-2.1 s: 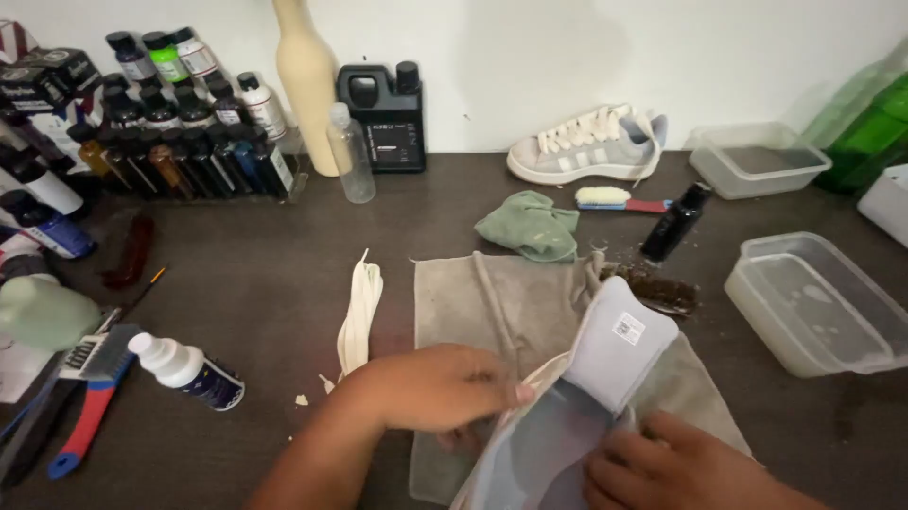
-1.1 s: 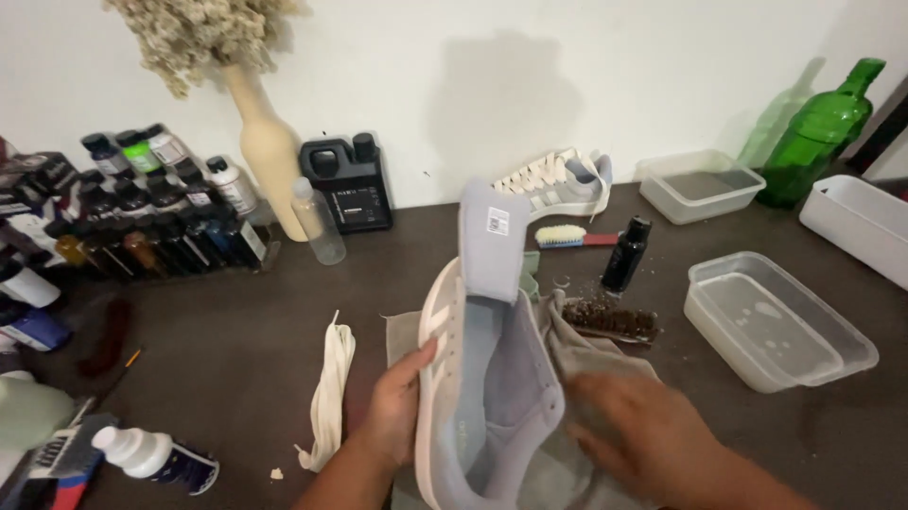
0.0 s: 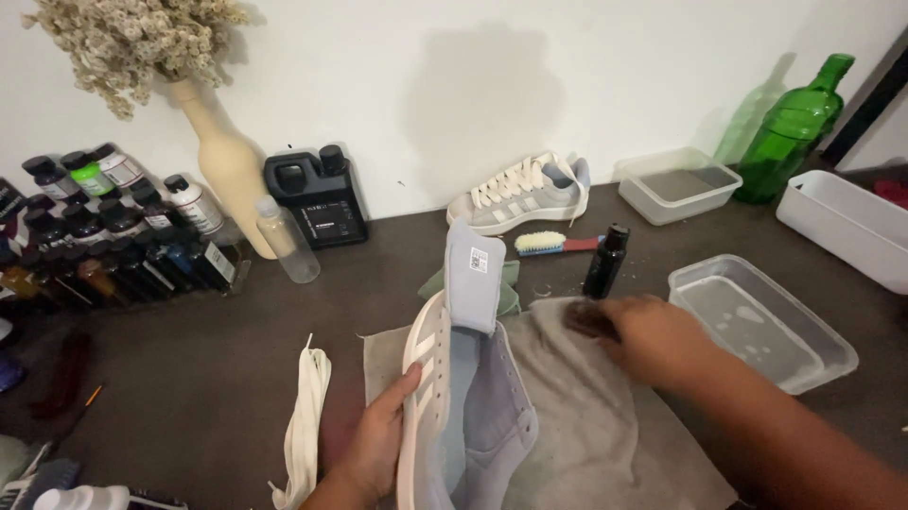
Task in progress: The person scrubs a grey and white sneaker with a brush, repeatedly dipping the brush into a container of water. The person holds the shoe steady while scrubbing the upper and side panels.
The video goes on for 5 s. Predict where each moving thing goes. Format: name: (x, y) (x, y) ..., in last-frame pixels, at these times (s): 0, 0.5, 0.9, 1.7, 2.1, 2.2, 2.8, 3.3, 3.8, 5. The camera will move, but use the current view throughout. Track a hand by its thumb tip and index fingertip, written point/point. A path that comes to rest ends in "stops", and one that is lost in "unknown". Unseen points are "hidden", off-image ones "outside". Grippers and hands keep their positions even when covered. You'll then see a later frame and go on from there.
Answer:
unlaced grey and white sneaker: (464, 382) (463, 381) (477, 377) (477, 358) (478, 353) (484, 355) (497, 355) (509, 355) (515, 356) (517, 370)
brown wooden scrub brush: (593, 320) (633, 314) (780, 297) (777, 294) (747, 294) (741, 300) (795, 267) (826, 262) (812, 272) (784, 261)
right hand: (602, 345)/(602, 319) (638, 349)/(639, 301) (760, 288)/(755, 274) (791, 288)/(779, 254) (754, 314)/(747, 281) (752, 319)/(740, 287) (795, 285)/(813, 230) (822, 290)/(879, 228) (819, 296)/(879, 237) (794, 283)/(827, 221)

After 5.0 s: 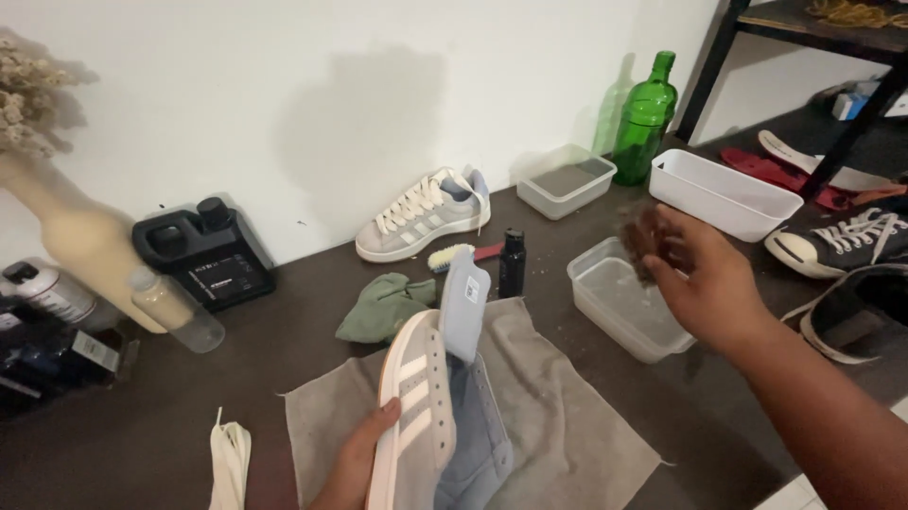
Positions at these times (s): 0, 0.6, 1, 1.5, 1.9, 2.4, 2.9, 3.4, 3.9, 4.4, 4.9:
unlaced grey and white sneaker: (440, 397) (445, 400) (445, 400) (444, 406) (441, 405) (438, 406) (429, 415) (435, 409) stops
brown wooden scrub brush: (645, 244) (666, 237) (671, 235) (537, 353) (523, 362) (525, 390) (489, 442) (489, 416) (492, 434) (489, 391) (497, 358)
left hand: (396, 400)/(429, 402) (401, 403)/(437, 404) (400, 404)/(440, 405) (403, 404)/(446, 413) (406, 405)/(445, 413) (400, 404)/(439, 413) (406, 403)/(441, 409) stops
right hand: (657, 261)/(669, 203) (670, 256)/(699, 201) (675, 254)/(702, 198) (579, 377)/(555, 339) (504, 410)/(490, 391) (540, 456)/(514, 347) (509, 509)/(481, 398) (481, 481)/(476, 382) (469, 490)/(462, 391) (469, 420)/(471, 370) (480, 410)/(471, 366)

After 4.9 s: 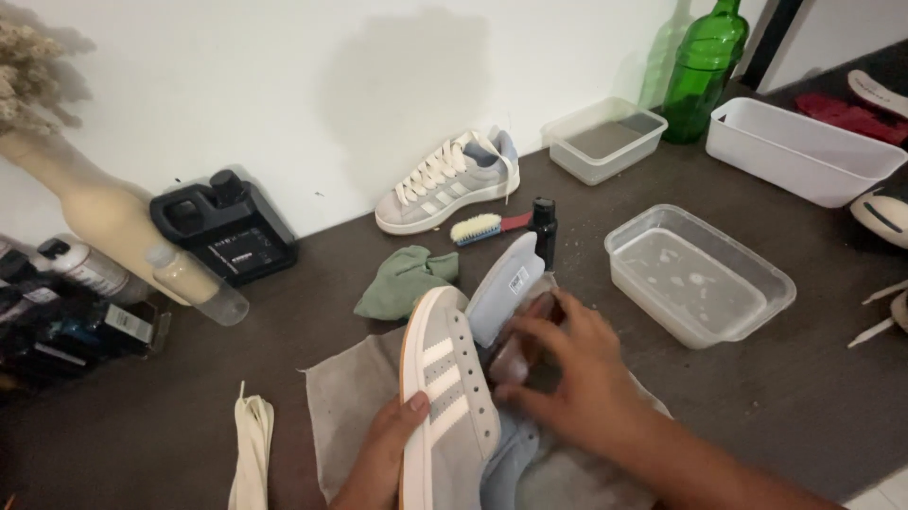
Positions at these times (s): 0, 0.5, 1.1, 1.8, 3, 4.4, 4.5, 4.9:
brown wooden scrub brush: (522, 344) (512, 359) (524, 341) (510, 433) (510, 448) hidden hidden (512, 382)
right hand: (502, 400)/(492, 352) (493, 424)/(493, 353) (496, 415)/(494, 352) (526, 469)/(492, 432) (508, 502)/(485, 434) (518, 475)/(478, 471) (514, 471)/(488, 467) (530, 439)/(504, 373)

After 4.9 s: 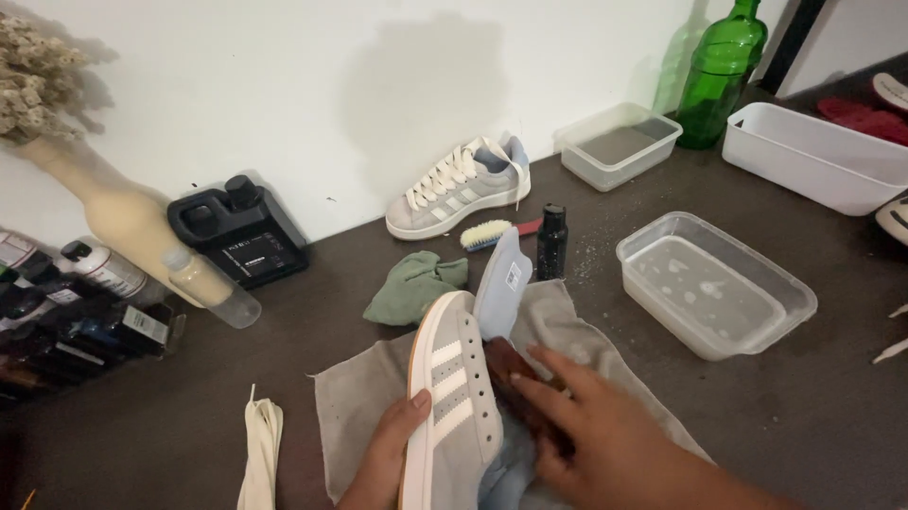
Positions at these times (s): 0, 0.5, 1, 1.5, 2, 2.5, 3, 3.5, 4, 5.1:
unlaced grey and white sneaker: (460, 394) (466, 394) (470, 388) (469, 393) (461, 411) (467, 420) (462, 414) (465, 411) stops
brown wooden scrub brush: (522, 390) (642, 280) (695, 265) (721, 250) (533, 429) (524, 481) (528, 423) (531, 386) (535, 457) (530, 432)
left hand: (424, 391)/(463, 389) (427, 389)/(466, 389) (429, 388)/(472, 386) (429, 389)/(470, 390) (432, 387)/(472, 397) (447, 403)/(468, 402) (440, 399)/(468, 403) (444, 405)/(471, 402) stops
right hand: (540, 448)/(515, 381) (662, 317)/(668, 266) (708, 282)/(709, 254) (732, 272)/(732, 236) (573, 449)/(534, 420) (538, 492)/(515, 475) (543, 463)/(521, 443) (546, 427)/(533, 409) (553, 478)/(543, 470) (532, 471)/(506, 451)

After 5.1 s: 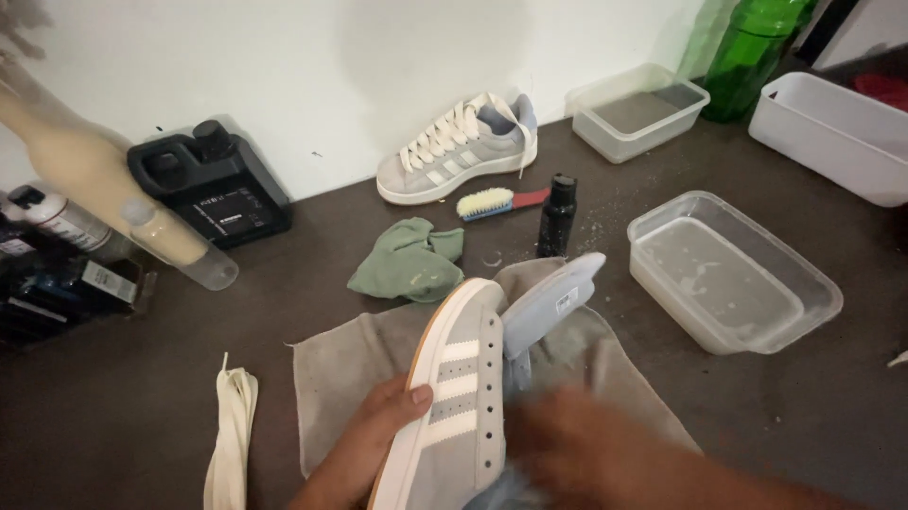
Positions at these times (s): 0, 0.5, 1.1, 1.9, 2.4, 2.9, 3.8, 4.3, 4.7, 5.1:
brown wooden scrub brush: (519, 429) (526, 382) (519, 386) (517, 388) (516, 390) (515, 413) (518, 423) stops
right hand: (520, 472)/(493, 447) (531, 431)/(506, 397) (533, 441)/(511, 413) outside/(462, 500) (523, 447)/(484, 413) (517, 482)/(478, 462) (508, 489)/(487, 481) (513, 477)/(478, 464) (545, 422)/(522, 422) (528, 434)/(519, 437)

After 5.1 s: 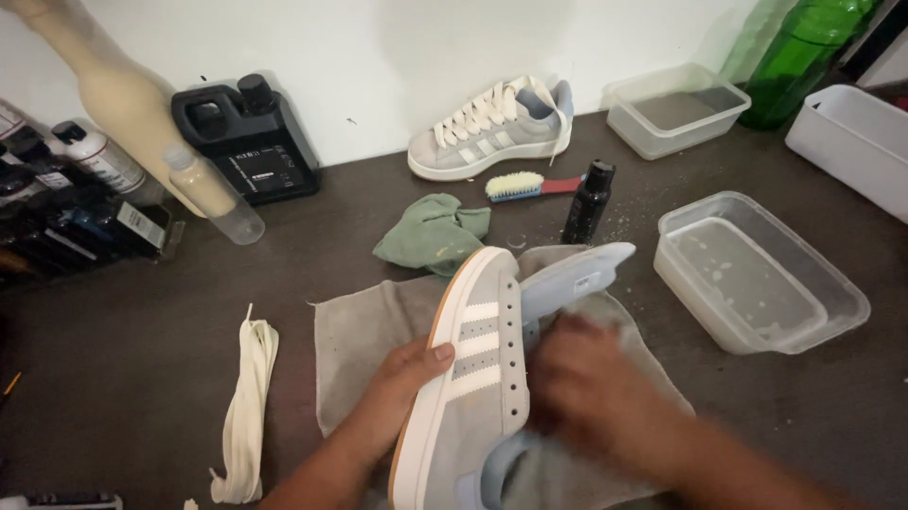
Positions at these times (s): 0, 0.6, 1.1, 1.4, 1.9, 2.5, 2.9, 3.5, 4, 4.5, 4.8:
brown wooden scrub brush: (542, 397) (548, 380) (540, 380) (535, 378) (537, 375) (540, 371) (569, 365) (558, 325) (554, 396) (552, 364) (552, 369)
right hand: (545, 407)/(536, 408) (545, 399)/(542, 394) (501, 368)/(495, 345) (546, 429)/(527, 418) (537, 423)/(527, 406) (541, 382)/(520, 373) (571, 384)/(550, 322) (570, 369)/(540, 336) (548, 418)/(530, 410) (558, 387)/(528, 359) (554, 395)/(530, 381)

